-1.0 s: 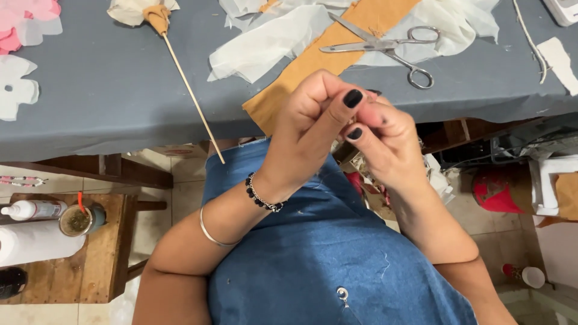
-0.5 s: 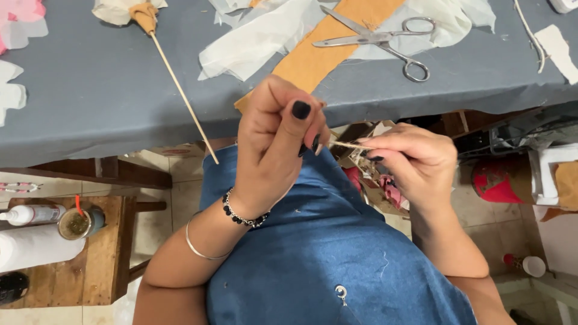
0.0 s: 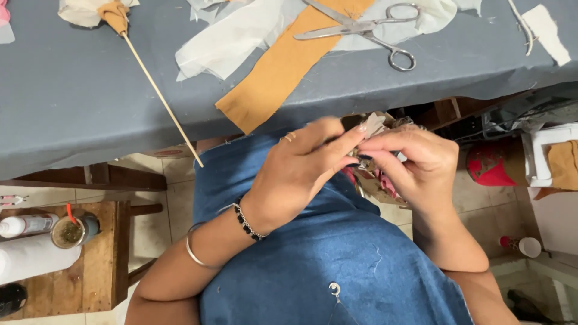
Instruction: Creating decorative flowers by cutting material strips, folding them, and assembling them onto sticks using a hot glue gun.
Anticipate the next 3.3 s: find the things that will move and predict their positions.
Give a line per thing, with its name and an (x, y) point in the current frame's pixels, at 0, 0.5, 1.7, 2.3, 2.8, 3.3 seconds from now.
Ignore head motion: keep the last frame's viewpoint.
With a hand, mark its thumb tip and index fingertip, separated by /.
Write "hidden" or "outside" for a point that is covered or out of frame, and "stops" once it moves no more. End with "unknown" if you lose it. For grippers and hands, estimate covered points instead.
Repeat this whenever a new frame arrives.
metal scissors: (359, 28) (359, 28) (367, 26) (288, 103) (194, 195) (225, 128)
piece of jute twine: (358, 150) (348, 141) (331, 203) (73, 215) (112, 122) (231, 83)
left hand: (347, 154)/(361, 134) (326, 141)/(333, 146) (335, 177)/(343, 174) outside outside (170, 90)/(168, 106)
right hand: (364, 147)/(364, 145) (432, 59)/(416, 54) (400, 36)/(378, 14) unknown

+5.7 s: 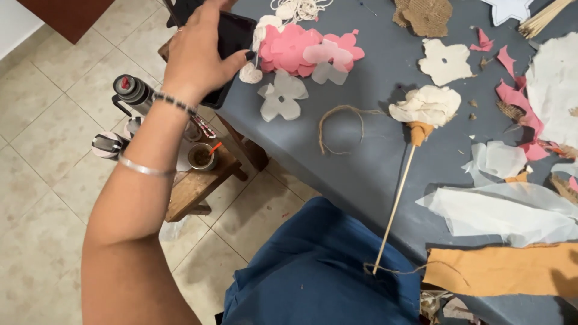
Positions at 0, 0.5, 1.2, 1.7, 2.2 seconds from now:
piece of jute twine: (341, 109) (356, 116) hidden hidden (409, 147)
left hand: (244, 56)/(232, 6) (338, 112)/(330, 119) (368, 176)/(379, 184) (376, 147)/(377, 118) outside/(539, 309)

